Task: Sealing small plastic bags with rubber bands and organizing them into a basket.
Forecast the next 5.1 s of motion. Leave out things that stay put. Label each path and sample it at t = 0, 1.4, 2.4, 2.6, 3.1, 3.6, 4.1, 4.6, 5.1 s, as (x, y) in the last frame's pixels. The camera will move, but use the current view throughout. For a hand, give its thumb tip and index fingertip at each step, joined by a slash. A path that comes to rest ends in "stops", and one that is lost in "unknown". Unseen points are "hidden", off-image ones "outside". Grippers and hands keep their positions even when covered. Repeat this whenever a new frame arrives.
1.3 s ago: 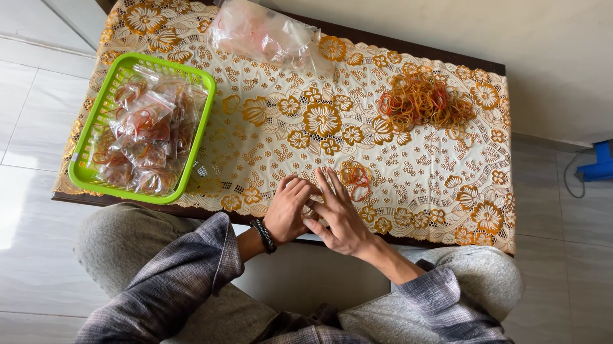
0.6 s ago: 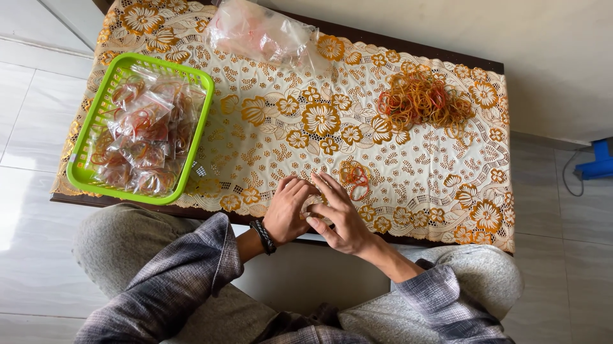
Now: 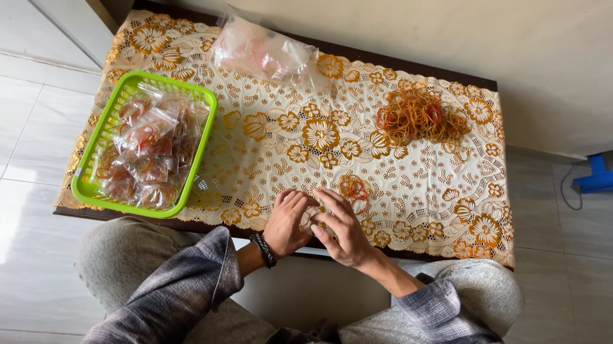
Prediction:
red rubber band: hidden hidden hidden hidden hidden (355, 201) (317, 215) hidden hidden
left hand: (311, 226)/(318, 207) (313, 216)/(312, 197) (318, 213)/(315, 196) (317, 212)/(315, 197) (316, 212)/(314, 197) (317, 214)/(313, 198) (310, 219)/(315, 200) (313, 228)/(321, 216) (313, 230)/(320, 208)
right hand: (314, 228)/(315, 225) (318, 230)/(309, 213) (364, 211)/(360, 189) (355, 202)/(352, 187) (356, 194)/(354, 182) (353, 194)/(352, 193) (318, 240)/(311, 228) (313, 251)/(312, 239) (322, 246)/(310, 228)

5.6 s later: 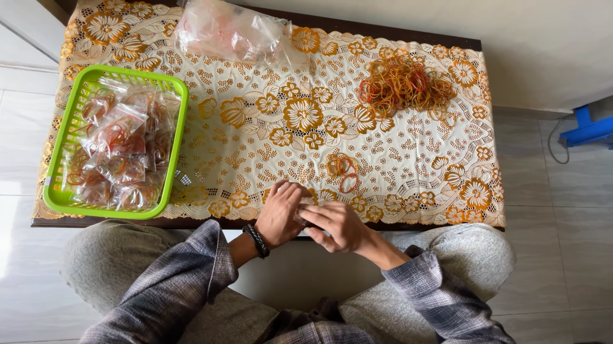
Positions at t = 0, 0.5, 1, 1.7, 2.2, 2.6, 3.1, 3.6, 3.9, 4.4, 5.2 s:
small clear plastic bag: (303, 210) (294, 197) (294, 199) (292, 197) (293, 196) (293, 196) (296, 199) (305, 213) (301, 206) (299, 210) (300, 204)
yellow rubber band: hidden hidden hidden (340, 169) (326, 175) (304, 196) (301, 207) hidden hidden hidden hidden
left hand: (305, 217)/(310, 198) (304, 199)/(298, 185) (305, 202)/(299, 187) (302, 198)/(295, 181) (301, 198)/(295, 179) (302, 200)/(295, 180) (304, 207)/(299, 186) (307, 207)/(309, 204) (303, 215)/(308, 196) (302, 214)/(307, 198) (309, 213)/(306, 194)
right hand: (308, 232)/(299, 217) (348, 175)/(363, 149) (348, 172)/(345, 170) (344, 178)/(336, 163) (337, 190)/(326, 173) (324, 212)/(308, 198) (316, 217)/(299, 205) (294, 240)/(305, 230) (307, 225)/(297, 211) (301, 229)/(296, 217) (336, 177)/(329, 158)

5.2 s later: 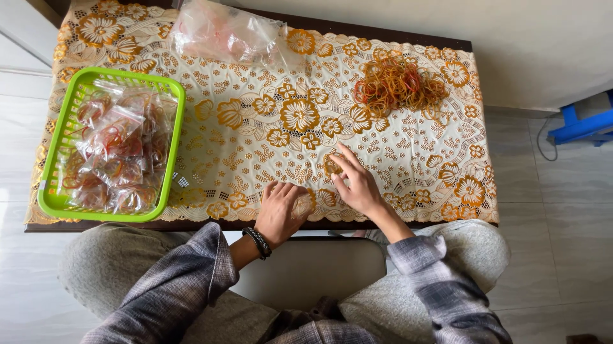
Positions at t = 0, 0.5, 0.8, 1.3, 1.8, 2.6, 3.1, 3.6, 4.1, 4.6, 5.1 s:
small clear plastic bag: (301, 204) (302, 204) (299, 202) (295, 197) (296, 200) (304, 213) (302, 211) (296, 200) (298, 200) (293, 195) (293, 194)
yellow rubber band: hidden (336, 164) (341, 164) (304, 195) (300, 199) hidden hidden hidden hidden hidden hidden
olive-yellow rubber band: hidden hidden hidden hidden hidden hidden hidden hidden (331, 173) (331, 169) (317, 186)
left hand: (310, 213)/(307, 194) (306, 213)/(306, 193) (304, 213)/(302, 192) (301, 200)/(301, 183) (306, 203)/(302, 189) (310, 204)/(307, 204) (307, 216)/(310, 201) (310, 204)/(306, 188) (307, 206)/(305, 190) (302, 199)/(299, 184) (302, 197)/(298, 183)
right hand: (336, 177)/(329, 158) (339, 170)/(338, 154) (341, 167)/(342, 147) (308, 225)/(305, 192) (304, 222)/(300, 190) (297, 230)/(304, 227) (308, 228)/(298, 215) (325, 181)/(331, 169) (324, 179)/(327, 169) (331, 179)/(328, 177) (330, 189)/(323, 183)

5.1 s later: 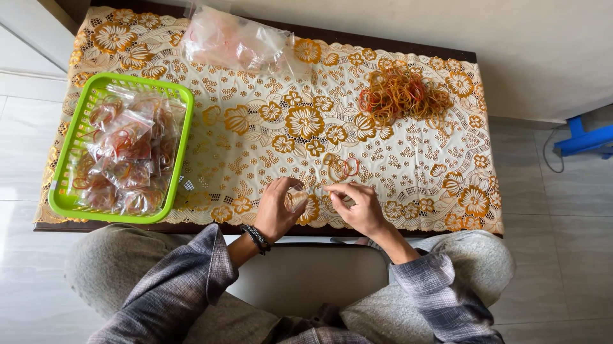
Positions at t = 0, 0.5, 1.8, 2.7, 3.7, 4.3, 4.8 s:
small clear plastic bag: (296, 200) (296, 201) (302, 211) (300, 208) (297, 201) (307, 218) (302, 209)
olive-yellow rubber band: (320, 192) (301, 199) hidden hidden hidden hidden hidden
red rubber band: (351, 166) (351, 166) (351, 166) (350, 168) (314, 196) (308, 202) (302, 208)
left hand: (304, 203)/(301, 189) (305, 203)/(301, 187) (307, 215)/(308, 201) (308, 211)/(306, 200) (304, 202)/(301, 186) (307, 210)/(316, 206) (309, 215)/(309, 199)
right hand: (332, 195)/(325, 189) (317, 247)/(309, 198) (313, 231)/(303, 215) (350, 176)/(350, 159) (327, 210)/(316, 198) (300, 240)/(305, 229) (312, 228)/(304, 215)

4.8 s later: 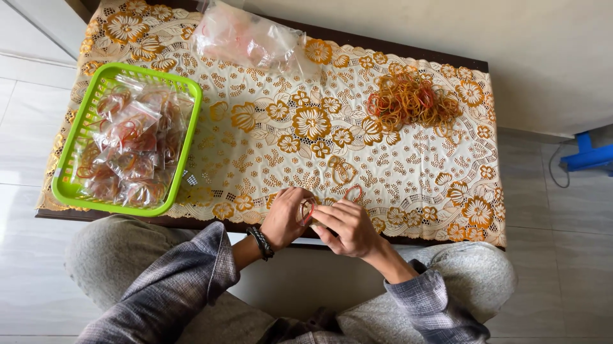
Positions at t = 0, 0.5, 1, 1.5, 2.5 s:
left hand: (312, 217)/(313, 200) (309, 215)/(313, 204) (309, 223)/(314, 205) (309, 225)/(318, 212) (314, 227)/(314, 213)
right hand: (315, 231)/(308, 217) (313, 228)/(302, 215) (318, 236)/(307, 224) (314, 240)/(307, 228) (360, 192)/(358, 193)

